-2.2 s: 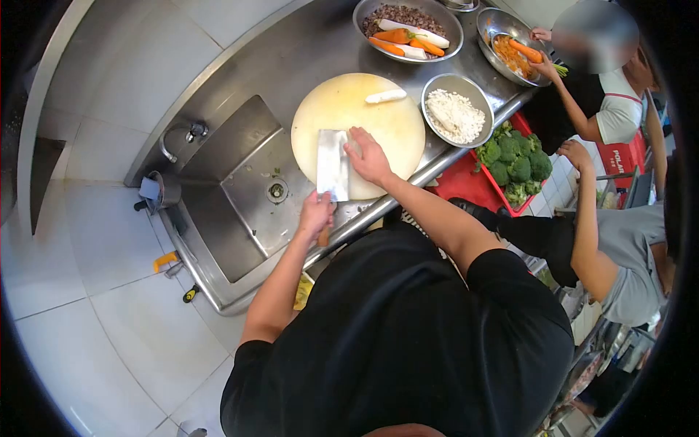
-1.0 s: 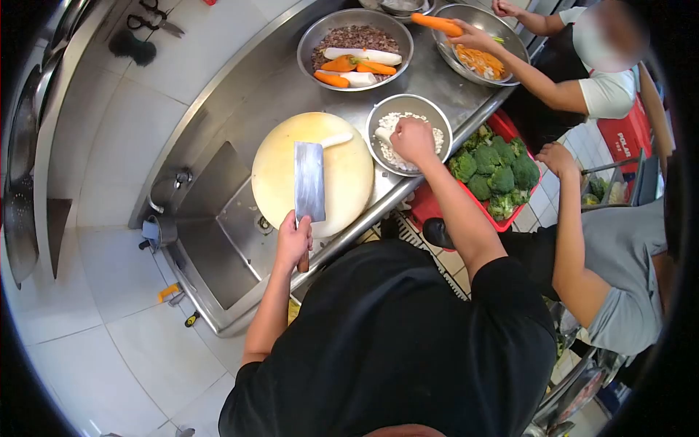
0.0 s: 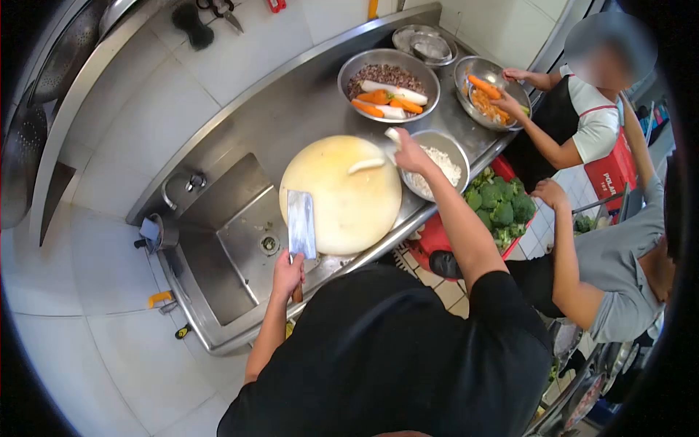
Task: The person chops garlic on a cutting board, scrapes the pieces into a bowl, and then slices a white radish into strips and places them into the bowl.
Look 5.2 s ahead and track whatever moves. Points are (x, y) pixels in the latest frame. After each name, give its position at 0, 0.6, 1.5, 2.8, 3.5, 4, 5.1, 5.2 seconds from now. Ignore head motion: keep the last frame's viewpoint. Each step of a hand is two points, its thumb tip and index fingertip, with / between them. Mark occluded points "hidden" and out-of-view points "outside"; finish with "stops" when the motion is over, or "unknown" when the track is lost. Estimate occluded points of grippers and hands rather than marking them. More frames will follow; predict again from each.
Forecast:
cleaver with wooden handle: (300, 232) (284, 247) (333, 237) (319, 223) (309, 226) (307, 225) (377, 201) (377, 201)
long peeled white radish piece: hidden hidden hidden hidden (422, 159) (441, 136) (425, 142) (425, 143)
short peeled white radish piece: (393, 137) (363, 154) stops
left hand: (302, 252)/(302, 255) (282, 264)/(286, 268) (330, 255)/(332, 258) (316, 247)/(317, 246) (310, 250)/(310, 253) (305, 250)/(304, 253) (429, 134)/(421, 143) (434, 139)/(420, 142)
right hand: (397, 151)/(392, 129) (361, 179)/(365, 164) (359, 217)/(353, 208) (440, 174)/(440, 161) (417, 166)/(425, 158) (433, 139)/(436, 147) (420, 146)/(416, 152) (422, 156)/(420, 158)

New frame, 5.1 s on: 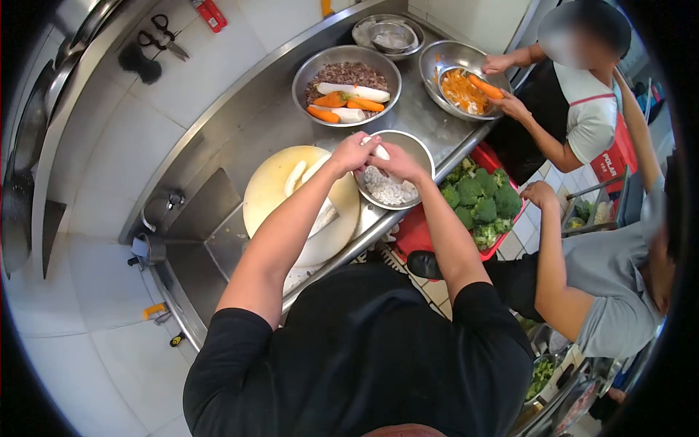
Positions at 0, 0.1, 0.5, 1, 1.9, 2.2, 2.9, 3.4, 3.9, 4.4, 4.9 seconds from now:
cleaver with wooden handle: (323, 220) (323, 220) (323, 220) (323, 220) (323, 220) (323, 220) (323, 220) (293, 227) (262, 252) (278, 259) (292, 255)
long peeled white radish piece: (376, 147) (377, 148) (376, 130) (350, 148) (349, 160) (355, 159) (383, 149) (336, 168) (293, 240) (303, 246) (304, 247)
left hand: (379, 138)/(373, 148) (386, 143)/(373, 147) (372, 119)/(362, 118) (339, 139)/(334, 142) (345, 153)/(338, 152) (354, 155)/(345, 153) (324, 176)/(313, 166) (285, 253)/(281, 241) (258, 277)/(255, 270) (267, 284)/(267, 278) (285, 284)/(281, 280)
right hand: (369, 152)/(368, 159) (374, 162)/(373, 164) (390, 173)/(390, 158) (389, 171)/(384, 155) (387, 157)/(387, 152) (390, 149)/(389, 144) (378, 162)/(386, 143) (344, 177)/(338, 162) (300, 244)/(292, 236) (312, 246)/(310, 238) (309, 248)/(308, 239)

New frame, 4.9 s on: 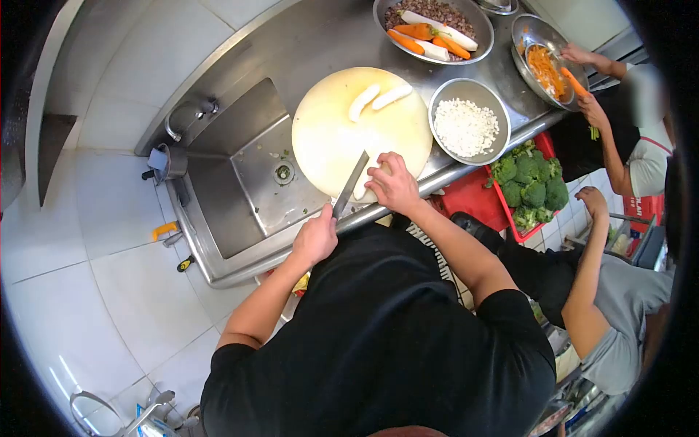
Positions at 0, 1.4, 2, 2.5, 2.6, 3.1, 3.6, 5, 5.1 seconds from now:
cleaver with wooden handle: (348, 188) (315, 180) (309, 182) (318, 181) (284, 174) (318, 171) (346, 171) (357, 154) (357, 154)
long peeled white radish piece: (365, 182) (328, 166) (350, 167) (355, 167) (357, 166) (346, 164) (350, 166) (354, 156) (354, 156)
left hand: (334, 221)/(328, 215) (310, 213)/(304, 209) (304, 213)/(298, 209) (308, 208)/(302, 204) (283, 203)/(277, 202) (310, 198)/(305, 196) (331, 207)/(327, 201) (340, 190)/(334, 183) (339, 189)/(334, 183)
right hand: (370, 185)/(372, 174) (354, 178)/(345, 160) (371, 179)/(372, 167) (376, 179)/(374, 167) (382, 177)/(376, 164) (378, 163)/(366, 156) (368, 180)/(367, 168) (377, 180)/(387, 175) (374, 172)/(383, 169)

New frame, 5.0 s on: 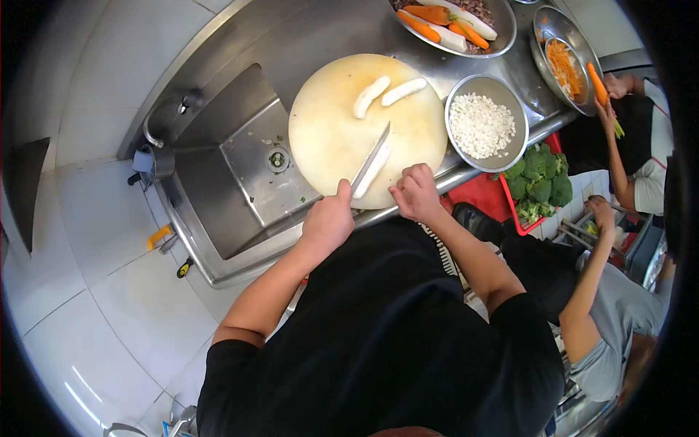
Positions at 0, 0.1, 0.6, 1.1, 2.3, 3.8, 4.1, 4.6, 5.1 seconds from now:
cleaver with wooden handle: (368, 164) (368, 164) (357, 181) (356, 184) (354, 166) (370, 172) (376, 166) (374, 173) (369, 184)
long peeled white radish piece: (374, 170) (374, 170) (374, 170) (374, 170) (382, 189) stops
left hand: (348, 202)/(341, 194) (347, 201)/(341, 194) (341, 213)/(340, 193) (347, 206)/(339, 198) (334, 204)/(328, 198) (350, 209)/(342, 202) (358, 204)/(350, 196) (353, 211)/(345, 203) (351, 219)/(343, 213)
right hand: (389, 190)/(400, 185) (387, 184)/(397, 182) (331, 133)/(339, 131) (321, 145)/(330, 143) (399, 185)/(397, 177) (388, 178)/(380, 171) (389, 177)/(383, 171) stops

